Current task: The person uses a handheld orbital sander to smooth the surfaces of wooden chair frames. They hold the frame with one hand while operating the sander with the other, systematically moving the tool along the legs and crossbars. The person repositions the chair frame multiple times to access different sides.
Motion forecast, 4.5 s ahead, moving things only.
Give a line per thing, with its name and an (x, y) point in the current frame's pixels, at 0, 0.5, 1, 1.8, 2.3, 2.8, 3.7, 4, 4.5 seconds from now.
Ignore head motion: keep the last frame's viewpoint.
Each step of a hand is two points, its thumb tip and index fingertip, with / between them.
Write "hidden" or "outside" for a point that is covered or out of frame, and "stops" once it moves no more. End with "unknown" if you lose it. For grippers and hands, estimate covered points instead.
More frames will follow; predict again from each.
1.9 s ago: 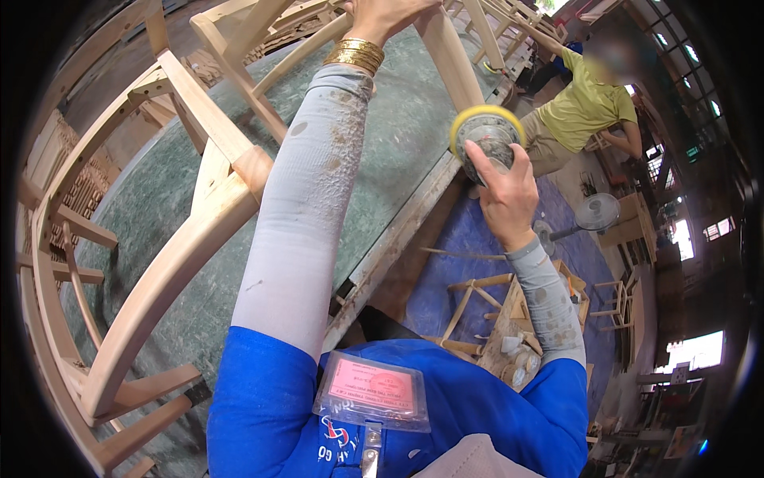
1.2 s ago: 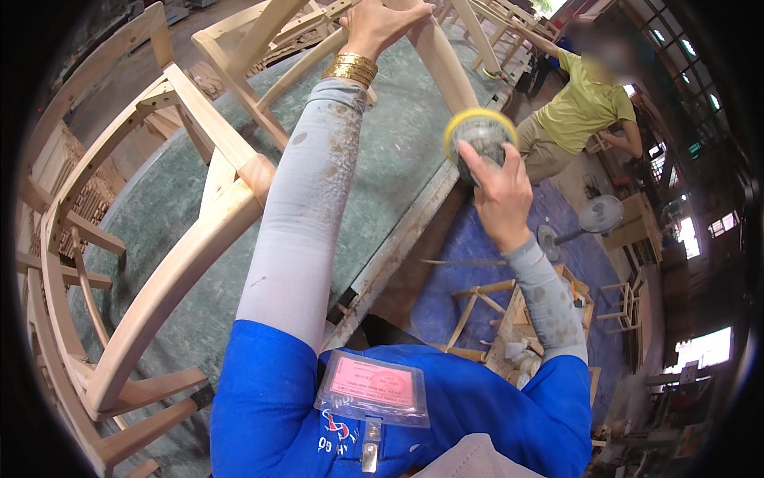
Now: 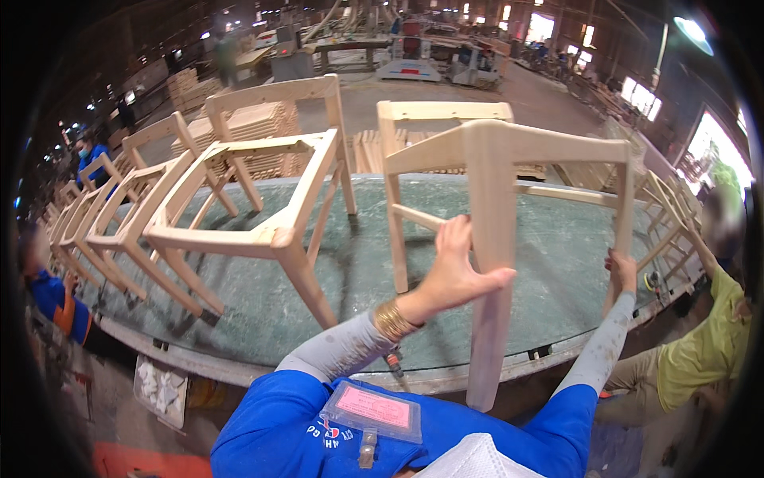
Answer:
orbital sander with yellow pad: (388, 353) (388, 353) (388, 353) (388, 353) (388, 353) (388, 353) (374, 334) stops
wooden chair frame: (495, 197) (524, 207) (538, 202) (530, 200) stops
wooden chair frame: (251, 197) (251, 197) (251, 197) (239, 206) (261, 203) (282, 175) (271, 174) (267, 180) (268, 192)
left hand: (504, 274)/(488, 217) (513, 293)/(517, 239) (517, 281)/(517, 244) (337, 294)/(313, 274) (164, 246)/(179, 245) (159, 180)/(173, 191) (147, 192)/(168, 202) (151, 196)/(175, 195) (140, 205)/(170, 194)
right hand: (609, 245)/(615, 245) (609, 284)/(608, 283) (597, 285)/(604, 283) (337, 189)/(325, 197) (280, 193)/(274, 198) (340, 315)/(347, 302) (379, 343)/(383, 313) (386, 339)/(388, 309) (382, 337)/(388, 308)

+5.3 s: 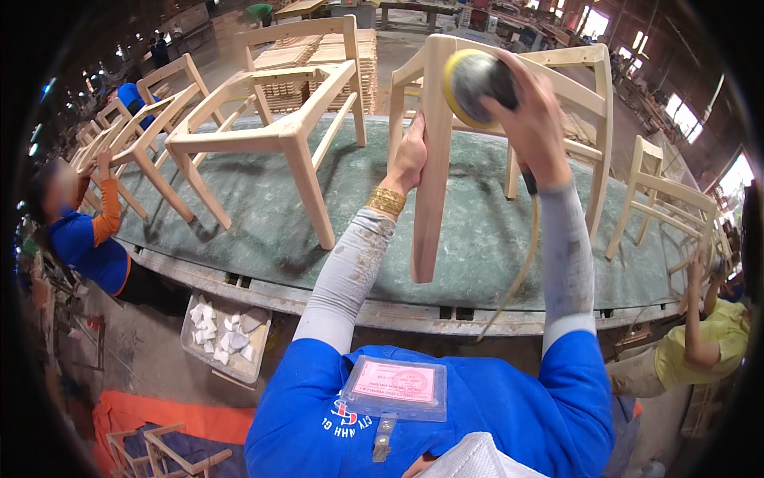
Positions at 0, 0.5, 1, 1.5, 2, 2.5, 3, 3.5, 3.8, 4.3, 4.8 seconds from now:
orbital sander with yellow pad: (480, 88) (460, 63) (458, 78) (471, 77) (439, 69) (539, 221) (477, 279) (507, 280) (507, 280) (501, 278) (613, 236)
wooden chair frame: (501, 125) (490, 118) (487, 122) (498, 127) (492, 123) (502, 128) (514, 124) (523, 125) (524, 134) (515, 134) (509, 125)
left hand: (411, 113)/(437, 125) (425, 110)/(439, 109) (427, 118)/(448, 115) (429, 121)/(451, 120) (425, 125)/(448, 127) (433, 118)/(451, 119) (411, 80)/(435, 98) (409, 79)/(432, 96) (432, 87)/(438, 99) (418, 83)/(421, 94) (417, 94)/(419, 93)
right hand: (491, 104)/(503, 55) (468, 75)/(470, 27) (473, 88)/(473, 36) (482, 92)/(496, 44) (455, 85)/(447, 33) (541, 236)/(570, 194) (480, 281)/(488, 259) (413, 219)/(432, 195) (444, 226)/(455, 206) (482, 285)/(489, 259) (598, 251)/(618, 233)

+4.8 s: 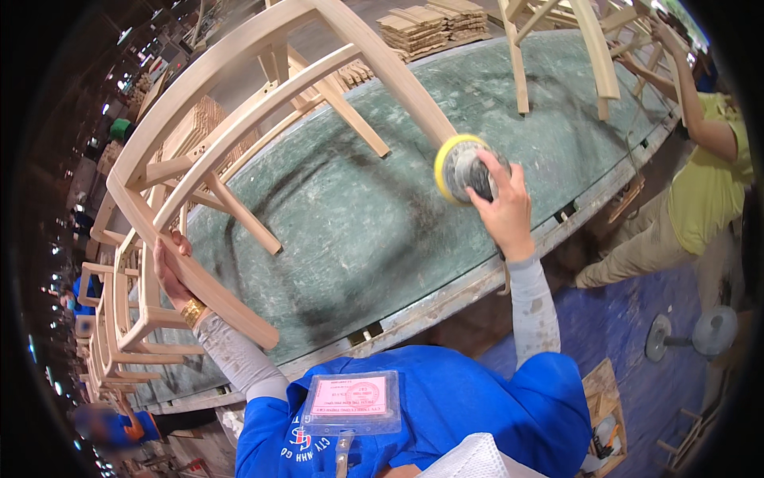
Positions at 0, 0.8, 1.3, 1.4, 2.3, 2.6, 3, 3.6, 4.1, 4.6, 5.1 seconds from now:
orbital sander with yellow pad: (468, 170) (467, 161) (485, 161) (502, 223) (410, 273) (385, 286) (385, 286) (385, 286) (379, 285) (272, 239) (170, 209)
wooden chair frame: (269, 137) (266, 136) (262, 145) (253, 148) (209, 191) (262, 154) (236, 160) (262, 139) (269, 128) (252, 136) (257, 136)
left hand: (157, 241)/(165, 226) (158, 242)/(163, 222) (157, 239)/(167, 221) (157, 242)/(168, 226) (213, 222)/(228, 205) (253, 203)/(248, 198) (213, 231)/(212, 228) (178, 225)/(172, 215) (173, 234)/(169, 224) (151, 251)/(155, 231) (161, 262)/(166, 239)
right hand: (474, 189)/(482, 152) (477, 183)/(479, 142) (494, 173)/(508, 134) (505, 229)/(519, 190) (252, 313)/(250, 271) (301, 328)/(315, 305) (407, 258)/(423, 243) (366, 272)/(365, 245) (388, 288)/(370, 263) (281, 245)/(290, 197) (176, 209)/(177, 160)

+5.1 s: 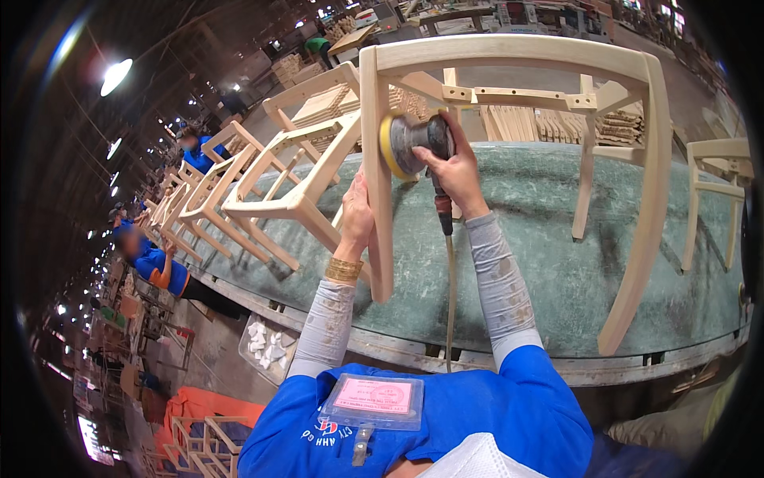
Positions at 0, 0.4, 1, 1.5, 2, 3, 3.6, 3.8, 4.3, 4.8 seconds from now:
orbital sander with yellow pad: (415, 143) (422, 142) (414, 131) (689, 183) (699, 157) (664, 210) (352, 185) (350, 210) (348, 163) (342, 166)
wooden chair frame: (513, 143) (511, 138) (528, 149) (521, 153) (518, 156) (497, 157) (454, 149) (449, 151) (445, 142) (444, 136)
left hand: (358, 176)/(372, 161) (364, 170)/(378, 154) (366, 177)/(383, 161) (383, 196)/(381, 170) (380, 209)/(380, 183) (376, 223)/(402, 218) (405, 220)/(434, 212) (404, 220)/(432, 211) (407, 219)/(435, 212) (410, 221)/(435, 215)
right hand: (415, 147)/(438, 109) (424, 151)/(445, 111) (417, 135)/(445, 98) (685, 200)/(733, 167) (700, 164)/(731, 136) (669, 222)/(711, 177) (388, 208)/(377, 158) (382, 233)/(369, 188) (387, 193)/(369, 141) (379, 187)/(363, 131)

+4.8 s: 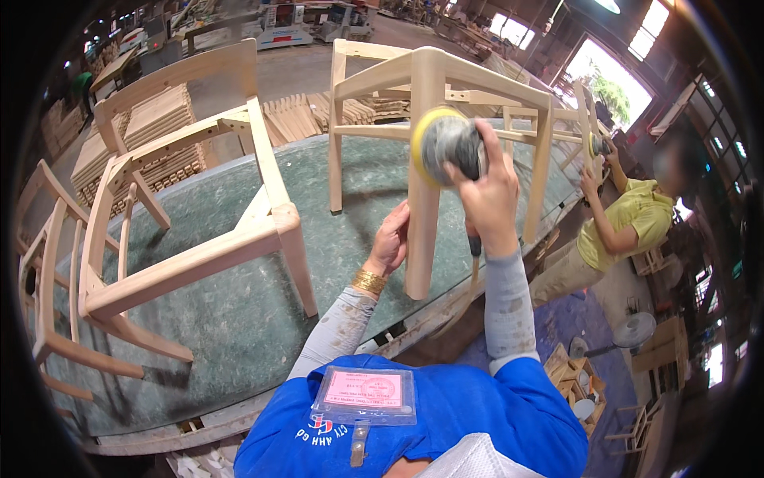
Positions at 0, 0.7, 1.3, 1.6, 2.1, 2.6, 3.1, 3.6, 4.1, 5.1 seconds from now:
orbital sander with yellow pad: (449, 148) (452, 130) (469, 246) (443, 242) (449, 226) (437, 286) (441, 273) (441, 273) (431, 271) (585, 200)
wooden chair frame: (436, 125) (434, 126) (424, 132) (423, 129) (430, 126) (433, 128) (452, 137) (464, 118) (449, 100) (447, 109)
left hand: (405, 205)/(422, 194) (411, 211)/(425, 198) (408, 186)/(425, 176) (408, 187)/(424, 177) (404, 183)/(422, 174) (407, 190)/(420, 181) (382, 139)/(380, 118) (418, 116)/(415, 112) (440, 92)/(433, 88) (437, 102)/(432, 96)
right hand: (452, 168)/(479, 120) (456, 146)/(483, 101) (471, 265)/(499, 224) (446, 260)/(473, 224) (452, 250)/(481, 213) (437, 294)/(453, 265) (399, 275)/(416, 255) (481, 263)/(485, 253) (416, 284)/(430, 257) (583, 218)/(600, 189)

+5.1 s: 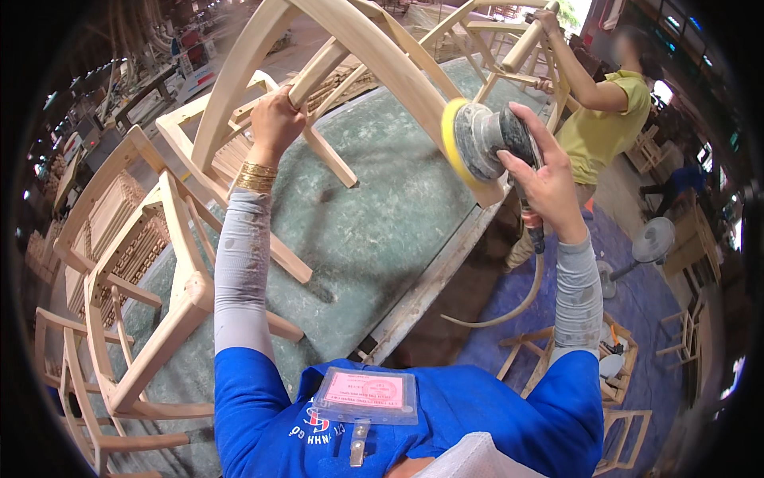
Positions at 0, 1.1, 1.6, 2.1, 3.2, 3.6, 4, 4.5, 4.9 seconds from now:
orbital sander with yellow pad: (487, 141) (494, 174) (379, 292) (347, 280) (347, 280) (347, 280) (347, 280) (347, 280) hidden
wooden chair frame: (316, 102) (323, 96) (331, 101) (309, 117) (446, 112) (409, 100) (411, 73) (393, 85) (393, 85)
wooden chair frame: (143, 281) (143, 281) (143, 281) (143, 281) (143, 281) (143, 281) (143, 281) (152, 291) (134, 303)
left hand: (302, 101)/(295, 98) (341, 92)/(335, 86) (342, 94)/(340, 86) (347, 133)/(346, 130) (326, 98)/(328, 108) (310, 119)/(313, 123) (391, 131)/(383, 119) (282, 321)/(247, 323) (251, 359)/(227, 360)
right hand: (509, 160)/(518, 112) (503, 220)/(489, 186) (390, 312)/(375, 286) (430, 313)/(441, 266) (403, 262)/(421, 253) (389, 240)/(404, 232) (456, 158)/(482, 151) (220, 202)/(217, 220) (207, 229)/(202, 243)

